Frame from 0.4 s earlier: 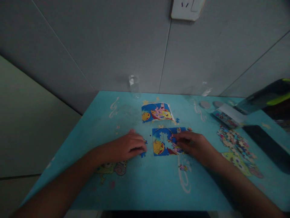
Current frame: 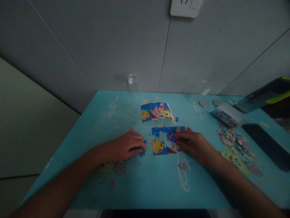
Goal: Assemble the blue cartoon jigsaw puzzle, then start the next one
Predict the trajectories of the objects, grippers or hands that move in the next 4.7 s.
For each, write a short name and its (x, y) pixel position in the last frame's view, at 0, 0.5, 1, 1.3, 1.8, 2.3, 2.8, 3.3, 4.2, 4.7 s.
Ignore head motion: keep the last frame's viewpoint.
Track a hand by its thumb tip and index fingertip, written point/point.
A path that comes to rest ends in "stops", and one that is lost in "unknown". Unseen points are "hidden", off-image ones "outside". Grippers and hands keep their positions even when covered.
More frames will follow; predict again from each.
left hand: (143, 151)/(144, 154) (143, 150)/(145, 152) (160, 150)/(164, 144) (161, 153)/(166, 143) (161, 152)/(168, 144) (161, 152)/(167, 145) (161, 152)/(167, 145) (160, 151)/(165, 147) (160, 151)/(165, 147) (161, 154)/(167, 147)
right hand: (179, 142)/(172, 138) (175, 141)/(170, 139) (169, 141)/(165, 137) (175, 139)/(170, 137) (174, 140)/(169, 137) (174, 139)/(169, 137) (174, 140)/(169, 138) (171, 142)/(167, 139) stops

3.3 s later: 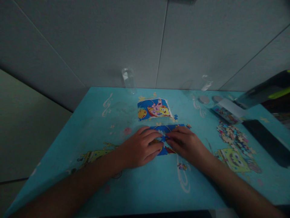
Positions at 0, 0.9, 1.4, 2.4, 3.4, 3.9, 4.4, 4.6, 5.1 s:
right hand: (169, 141)/(165, 138) (168, 139)/(164, 139) (168, 139)/(166, 139) (169, 139)/(166, 137) (170, 140)/(167, 141) (169, 139)/(167, 139) (170, 139)/(166, 132) (170, 139)/(166, 134) (177, 134)/(173, 131)

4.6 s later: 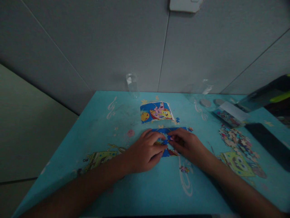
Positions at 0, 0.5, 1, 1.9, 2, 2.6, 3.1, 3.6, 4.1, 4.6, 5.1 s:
left hand: (162, 153)/(169, 149) (162, 154)/(169, 149) (163, 157)/(169, 150) (165, 158)/(171, 142) (165, 158)/(171, 142) (163, 161)/(170, 149) (162, 160)/(168, 149) (162, 159)/(168, 148) (162, 157)/(167, 144) (161, 155)/(167, 144) (158, 150)/(165, 142)
right hand: (172, 141)/(168, 136) (179, 136)/(174, 134) (171, 145)/(167, 144) (179, 136)/(173, 135) (177, 139)/(172, 139) (175, 152)/(170, 151) (173, 151)/(167, 148) (174, 152)/(167, 148) (173, 151)/(166, 146) (173, 151)/(165, 145) (174, 143)/(168, 141)

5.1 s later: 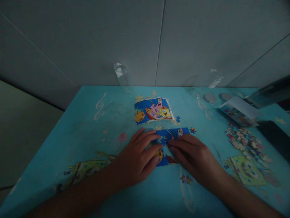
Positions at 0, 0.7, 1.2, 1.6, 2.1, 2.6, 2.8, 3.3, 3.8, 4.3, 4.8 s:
left hand: (156, 157)/(163, 148) (156, 152)/(161, 141) (156, 152)/(161, 141) (157, 155)/(163, 144) (159, 150)/(165, 141) (154, 144)/(162, 137) (154, 145)/(162, 139) (161, 142)/(166, 137) (161, 142)/(166, 138) (161, 144)/(163, 139) (159, 142)/(163, 137)
right hand: (174, 149)/(167, 146) (166, 145)/(165, 142) (166, 145)/(165, 141) (167, 144)/(168, 147) (164, 146)/(160, 143) (175, 139)/(168, 135) (177, 137)/(170, 135) (181, 141)/(174, 140) (179, 144)/(173, 144) (178, 145)/(173, 145) (179, 147)/(172, 145)

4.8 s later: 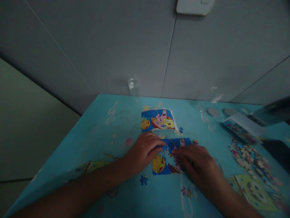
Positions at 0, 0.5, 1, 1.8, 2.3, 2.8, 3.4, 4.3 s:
left hand: (162, 150)/(166, 146) (162, 150)/(161, 146) (159, 146)/(163, 143) (158, 145)/(165, 144) (158, 146)/(166, 144) (161, 148)/(168, 142) (165, 149)/(172, 144) (166, 150)/(169, 148)
right hand: (181, 157)/(174, 155) (180, 158)/(173, 156) (180, 159)/(173, 157) (180, 159)/(173, 157) (179, 159)/(173, 157) (181, 154)/(175, 152) (179, 155)/(174, 154) (175, 157)/(168, 150)

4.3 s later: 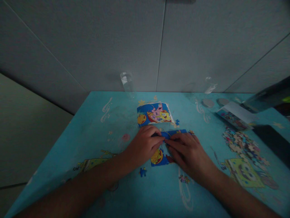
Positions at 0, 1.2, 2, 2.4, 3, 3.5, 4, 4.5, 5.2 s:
blue jigsaw piece: (177, 122) (177, 122) (177, 122) (177, 122) (177, 122) (177, 122) (181, 130) (192, 128) (197, 128)
left hand: (163, 142)/(166, 140) (118, 126)/(127, 120) (130, 139)/(138, 137) (129, 141)/(136, 139) (132, 144)/(139, 142) (136, 147)/(141, 146) (138, 149)/(142, 148) (137, 148)/(143, 148) (136, 147)/(142, 147)
right hand: (172, 148)/(165, 142) (195, 128)/(188, 126) (213, 122)/(206, 118) (205, 126)/(199, 122) (196, 125)/(192, 122) (178, 124)/(178, 120) (184, 130)/(180, 130) (194, 128)/(191, 127) (200, 127)/(197, 127)

